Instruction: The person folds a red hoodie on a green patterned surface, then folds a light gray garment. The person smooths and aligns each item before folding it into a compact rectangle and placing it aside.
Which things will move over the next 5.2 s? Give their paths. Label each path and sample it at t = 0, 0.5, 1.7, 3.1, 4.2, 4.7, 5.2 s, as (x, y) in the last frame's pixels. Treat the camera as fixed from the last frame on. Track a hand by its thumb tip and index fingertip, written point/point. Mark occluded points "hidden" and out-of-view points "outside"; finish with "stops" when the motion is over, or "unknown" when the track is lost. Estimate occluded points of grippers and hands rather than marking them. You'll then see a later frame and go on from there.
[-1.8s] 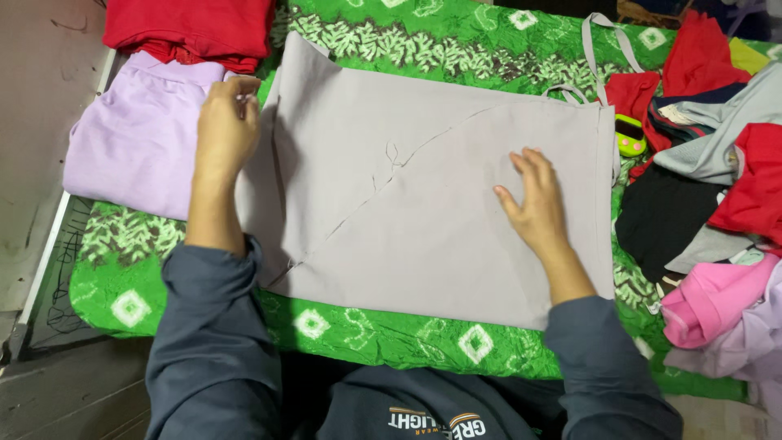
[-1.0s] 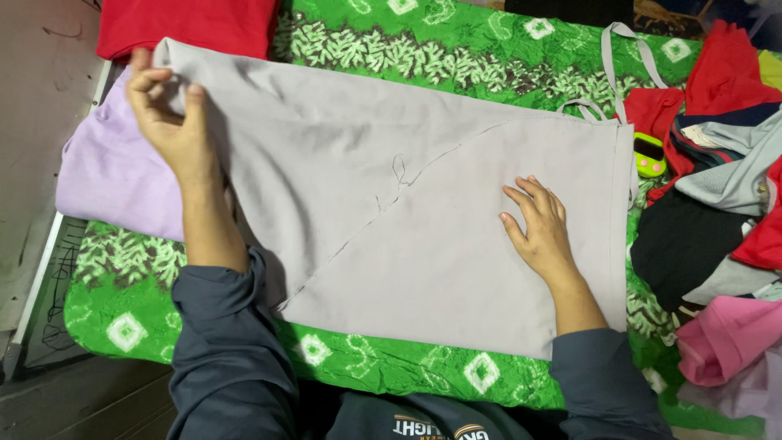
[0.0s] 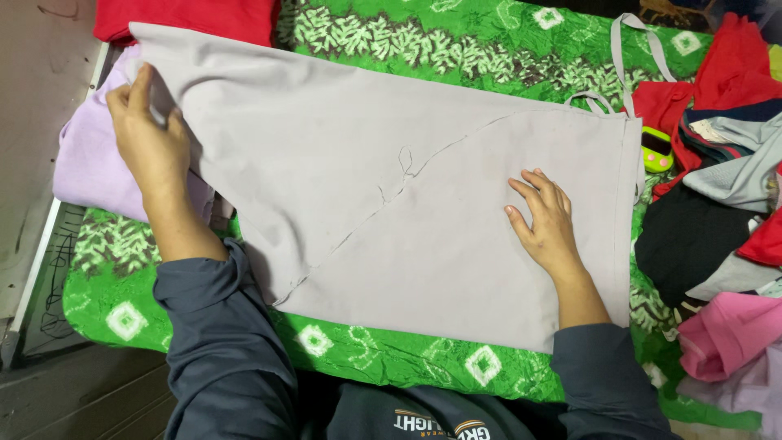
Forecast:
light gray garment with ties: (409, 199) (416, 199) (411, 199) (406, 198) (392, 200) stops
left hand: (168, 115)/(134, 53) (217, 202)/(201, 201) (262, 195)/(225, 146) (263, 110)/(212, 64) (501, 211)/(490, 158) stops
right hand: (508, 210)/(512, 183) (509, 209)/(513, 183) (508, 209)/(512, 184) (506, 212)/(509, 186) (627, 171)/(631, 153) (622, 171)/(639, 171) (670, 165)/(671, 155)

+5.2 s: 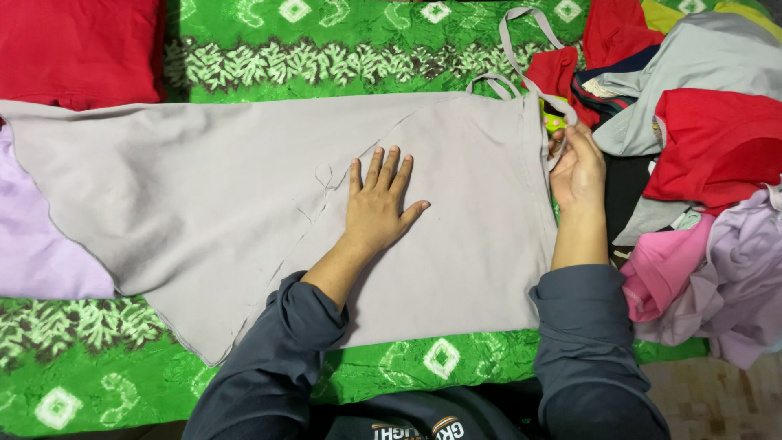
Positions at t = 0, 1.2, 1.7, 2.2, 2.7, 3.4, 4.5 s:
left hand: (427, 204)/(407, 156) (426, 203)/(407, 156) (425, 203)/(404, 155) (424, 206)/(390, 142) (425, 206)/(396, 144) (426, 201)/(395, 141) (408, 206)/(412, 152)
right hand: (566, 132)/(565, 123) (618, 107)/(658, 74) (569, 124)/(584, 100) (523, 124)/(544, 126) (536, 109)/(546, 83) (436, 197)/(447, 153) (453, 180)/(466, 149)

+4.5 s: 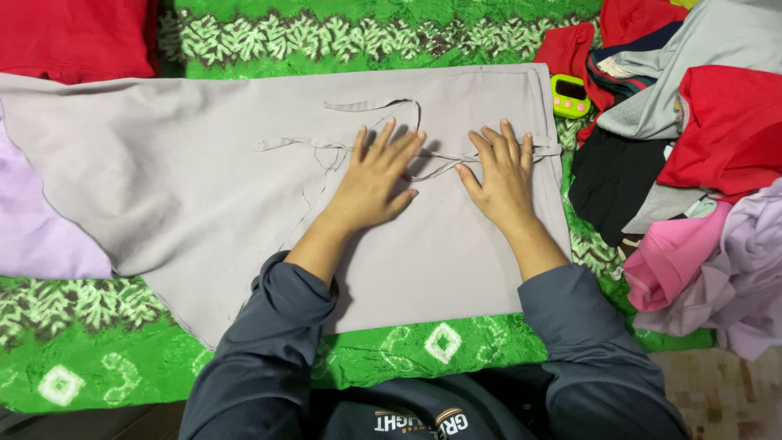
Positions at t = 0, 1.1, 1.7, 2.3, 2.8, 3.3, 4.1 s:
left hand: (413, 194)/(419, 139) (326, 216)/(320, 200) (391, 137)/(387, 133) (386, 168)/(391, 146) (412, 222)/(411, 173) (404, 212)/(403, 175) (371, 189)/(391, 171)
right hand: (459, 168)/(474, 136) (501, 162)/(507, 128) (495, 162)/(504, 134) (487, 170)/(505, 130) (501, 100)/(509, 78) (507, 101)/(519, 82) (454, 174)/(463, 142)

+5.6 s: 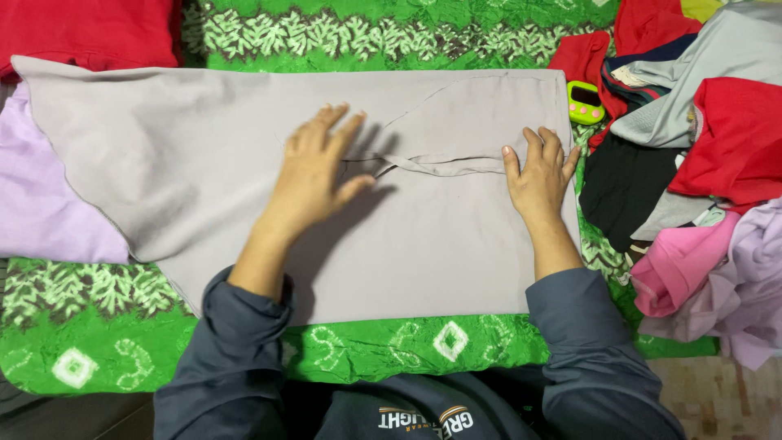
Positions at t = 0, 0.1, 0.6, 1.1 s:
left hand: (367, 181)/(357, 121) (398, 200)/(395, 144) (389, 197)/(389, 152) (391, 196)/(390, 152)

